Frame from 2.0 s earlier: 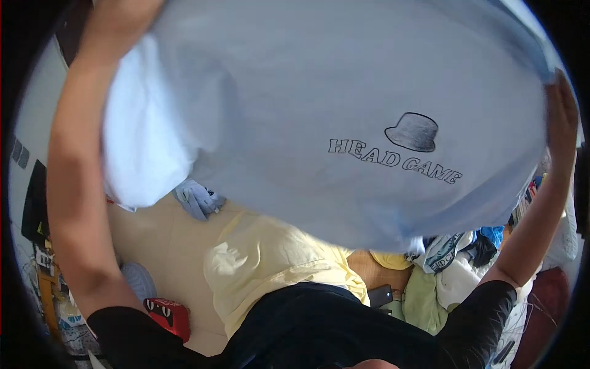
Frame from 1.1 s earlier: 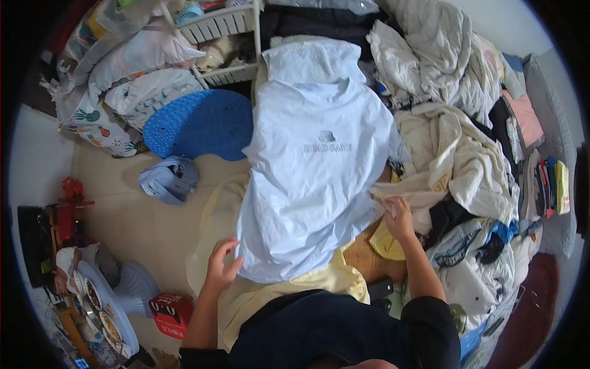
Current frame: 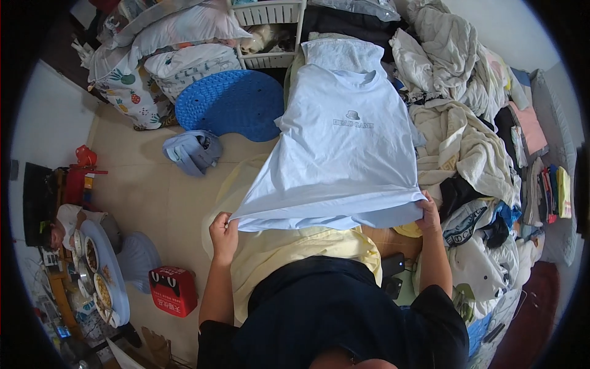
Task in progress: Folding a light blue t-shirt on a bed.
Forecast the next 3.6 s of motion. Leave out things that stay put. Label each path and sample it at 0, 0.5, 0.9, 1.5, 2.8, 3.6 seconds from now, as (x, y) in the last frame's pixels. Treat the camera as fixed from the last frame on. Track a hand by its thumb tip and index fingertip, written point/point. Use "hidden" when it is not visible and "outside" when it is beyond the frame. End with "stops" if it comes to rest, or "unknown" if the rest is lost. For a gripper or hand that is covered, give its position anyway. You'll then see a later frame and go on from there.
light blue t-shirt: (343, 155) (342, 156) (340, 157) (333, 161) (335, 165) (335, 166)
left hand: (236, 219)/(233, 223) (249, 221)/(246, 214) (228, 216)/(227, 210) (219, 222)/(219, 217) (221, 230)/(222, 223) (218, 233)/(221, 230)
right hand: (417, 203)/(420, 197) (418, 206)/(410, 196) (408, 217)/(403, 211) (407, 243)/(411, 239) (423, 243)/(424, 231) (430, 242)/(424, 233)

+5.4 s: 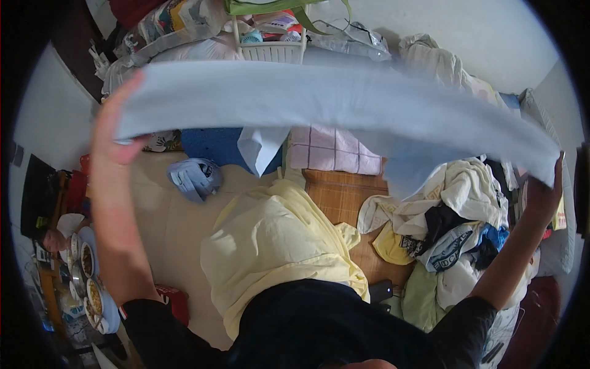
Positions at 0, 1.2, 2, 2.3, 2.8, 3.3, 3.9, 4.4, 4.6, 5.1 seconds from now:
light blue t-shirt: (336, 106) (349, 132) (335, 191) (333, 198) (329, 200) (328, 196) (331, 194) (326, 191) (326, 191) (321, 189)
left hand: (131, 84)/(146, 84) (182, 100)/(187, 93) (239, 240)/(239, 237) (239, 242)/(237, 236) (242, 247)/(244, 251) (246, 249)/(247, 258) (254, 253)/(251, 260) (246, 227)/(243, 228) (256, 206)/(253, 207) (265, 210)/(258, 208)
right hand: (538, 146)/(531, 130) (532, 179)/(535, 164) (426, 260)/(424, 259) (412, 264)/(412, 263) (397, 270)/(398, 271) (398, 269)/(398, 270) (391, 268)/(394, 266) (375, 227)/(381, 227) (337, 170)/(341, 170) (281, 123)/(282, 119)

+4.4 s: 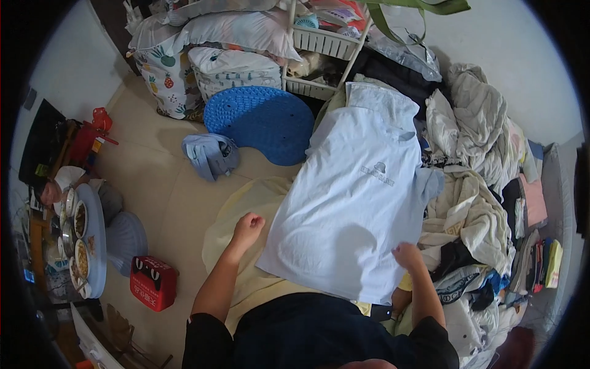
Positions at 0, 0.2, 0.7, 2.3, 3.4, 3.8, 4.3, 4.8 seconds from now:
light blue t-shirt: (355, 203) (355, 203) (348, 198) (350, 198) (346, 193) stops
left hand: (264, 220)/(261, 220) (281, 201)/(277, 200) (289, 207)/(282, 203) (290, 152)/(291, 148) (298, 147)/(297, 143) (301, 147)/(303, 144) (302, 154)/(308, 152) (306, 157)/(312, 153)
right hand: (393, 250)/(398, 251) (374, 185)/(377, 186) (325, 120)/(326, 116) (330, 115)/(329, 114) (319, 112)/(316, 104) (307, 119)/(300, 119) (298, 128)/(305, 125) (305, 127)/(303, 124)

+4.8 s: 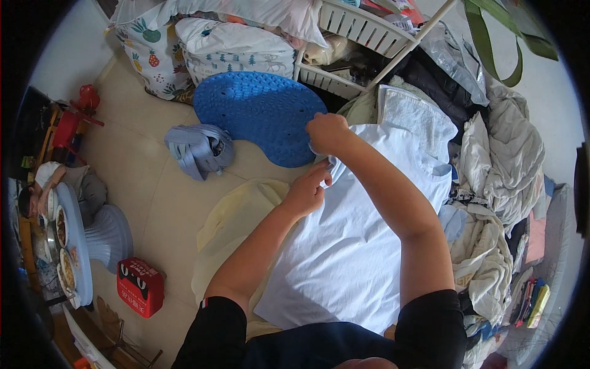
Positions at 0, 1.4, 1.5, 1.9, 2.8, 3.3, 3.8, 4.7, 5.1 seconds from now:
light blue t-shirt: (361, 226) (357, 227) (358, 227) (360, 224) (369, 220) (369, 221) (380, 231) (379, 250) (373, 255)
left hand: (319, 187)/(328, 183) (295, 175)/(290, 177) (292, 178)/(287, 179) (298, 171)/(285, 151) (302, 111)/(295, 119) (308, 113)/(303, 121) (378, 190)/(382, 168) (273, 302)/(263, 289) (270, 303)/(256, 286)
right hand: (322, 143)/(318, 137) (317, 99)/(319, 95) (317, 98)/(319, 96) (314, 102)/(310, 105) (396, 138)/(400, 130) (401, 131)/(407, 130) (391, 163)/(376, 171) (430, 183)/(427, 181) (422, 189)/(420, 188)

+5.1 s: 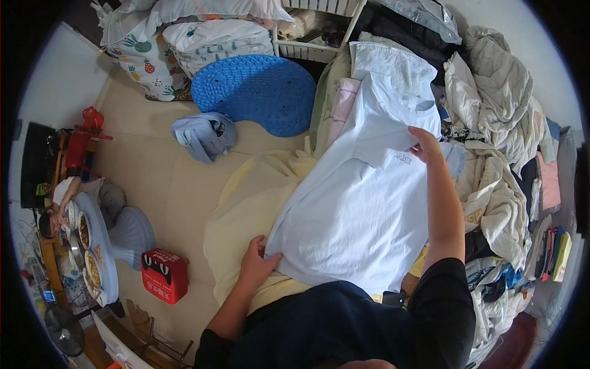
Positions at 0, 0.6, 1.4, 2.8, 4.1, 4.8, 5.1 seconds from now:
light blue t-shirt: (371, 194) (369, 196) (386, 194) (385, 185) (380, 177) (387, 177) (380, 181)
left hand: (278, 255)/(263, 239) (265, 260)/(260, 257) (343, 289)/(343, 283) (362, 289)/(359, 278) (350, 281)/(356, 266) (343, 252)/(347, 230) (337, 260)/(335, 234)
right hand: (411, 128)/(410, 128) (410, 128)/(408, 130) (429, 123)/(427, 123) (430, 140)/(437, 142) (379, 74)/(381, 75) (392, 85)/(400, 90) (373, 79)/(381, 76)

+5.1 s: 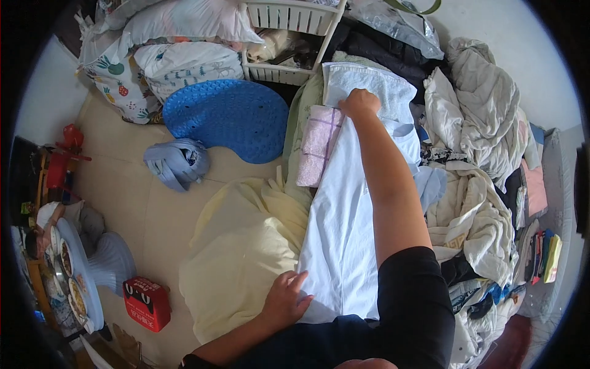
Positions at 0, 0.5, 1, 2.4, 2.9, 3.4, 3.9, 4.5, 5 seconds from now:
light blue t-shirt: (355, 212) (360, 206) (345, 204) (345, 209) (345, 206) (353, 214) (346, 218) (347, 208) (347, 207)
left hand: (310, 299)/(307, 274) (295, 314)/(287, 287) (268, 306)/(261, 282) (307, 305)/(310, 282) (308, 305)/(310, 281) (356, 209)/(361, 198) (354, 204)/(363, 197) (344, 195)/(353, 172) (343, 188)/(344, 163)
right hand: (346, 103)/(355, 100) (364, 89)/(363, 99) (349, 80)/(345, 91) (374, 179)/(374, 178) (369, 181)/(368, 183) (399, 156)/(396, 164) (402, 157)/(403, 157) (354, 139)/(367, 119) (347, 151)/(356, 128)

